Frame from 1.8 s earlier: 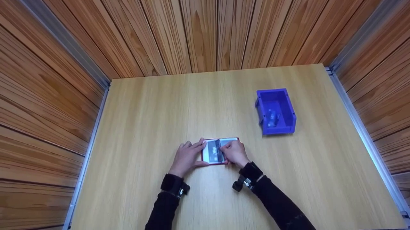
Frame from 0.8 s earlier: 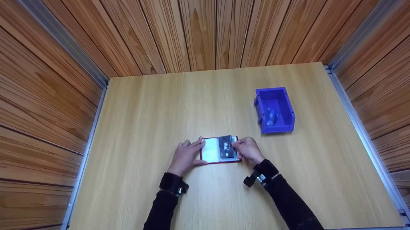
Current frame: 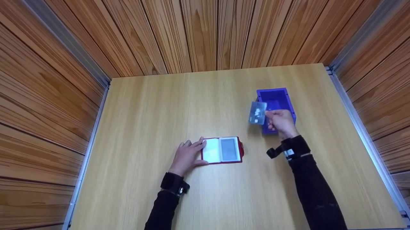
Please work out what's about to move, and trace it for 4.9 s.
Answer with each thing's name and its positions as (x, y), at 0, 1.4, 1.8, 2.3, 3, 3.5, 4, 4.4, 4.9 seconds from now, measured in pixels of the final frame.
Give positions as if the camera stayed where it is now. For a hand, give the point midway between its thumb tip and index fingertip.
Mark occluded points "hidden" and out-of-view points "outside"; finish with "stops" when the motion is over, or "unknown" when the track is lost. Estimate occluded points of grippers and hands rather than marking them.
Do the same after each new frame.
black VIP card: (258, 113) (271, 115) stops
right hand: (268, 115) (281, 116) (283, 119) (285, 119) (281, 117) (258, 110) (232, 142) (230, 148) (230, 150)

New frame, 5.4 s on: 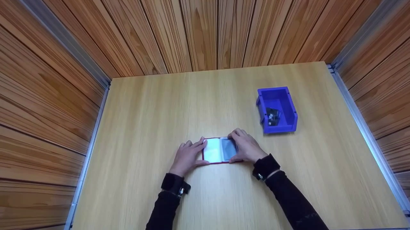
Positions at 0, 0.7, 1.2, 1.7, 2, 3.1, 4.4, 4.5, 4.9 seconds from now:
black VIP card: (229, 149) (229, 149) (229, 149) (227, 148) (223, 149) (214, 151) stops
right hand: (231, 151) (233, 136) (237, 134) (232, 137) (227, 138) (221, 147) (227, 149) (226, 151) (222, 152)

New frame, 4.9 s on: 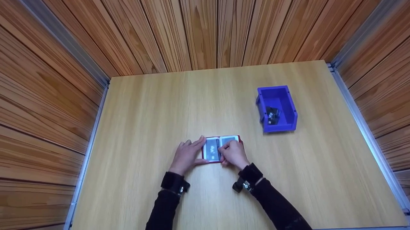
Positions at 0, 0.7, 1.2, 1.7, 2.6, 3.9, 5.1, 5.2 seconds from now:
black VIP card: (213, 150) (215, 150) (223, 149) (225, 148) (260, 107) (274, 111) (273, 116) (273, 116)
right hand: (222, 151) (223, 151) (232, 150) (235, 149) (271, 110) (284, 112) (285, 118) (285, 117)

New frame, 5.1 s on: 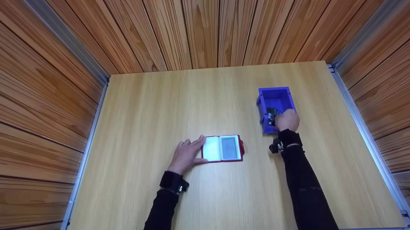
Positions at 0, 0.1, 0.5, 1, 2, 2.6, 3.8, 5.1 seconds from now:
right hand: (285, 118) (285, 117) (267, 109) (234, 137) (231, 146) (231, 147) (237, 141) (233, 134)

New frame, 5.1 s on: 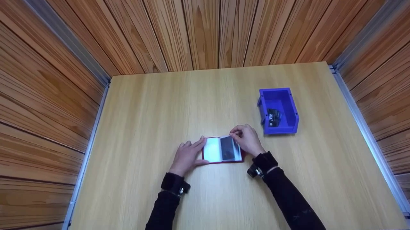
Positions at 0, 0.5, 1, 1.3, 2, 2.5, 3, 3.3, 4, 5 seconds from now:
plain black chip card: (227, 148) (224, 147) (215, 149) stops
right hand: (233, 135) (228, 134) (222, 141) (221, 142) (223, 141) (227, 139) (234, 135) (229, 146) (222, 151) (223, 151)

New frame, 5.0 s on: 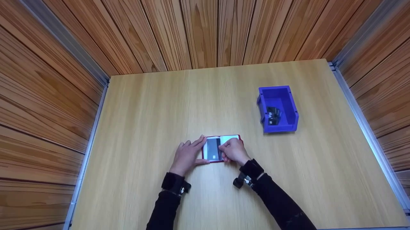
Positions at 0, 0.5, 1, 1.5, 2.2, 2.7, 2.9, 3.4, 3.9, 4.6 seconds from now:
plain black chip card: (215, 149) (217, 149) (223, 147) (224, 147) (231, 130) (245, 114) (249, 110) (272, 100) (279, 105) (276, 109)
right hand: (223, 150) (226, 150) (231, 147) (233, 147) (242, 131) (255, 116) (259, 112) (281, 102) (287, 107) (283, 112)

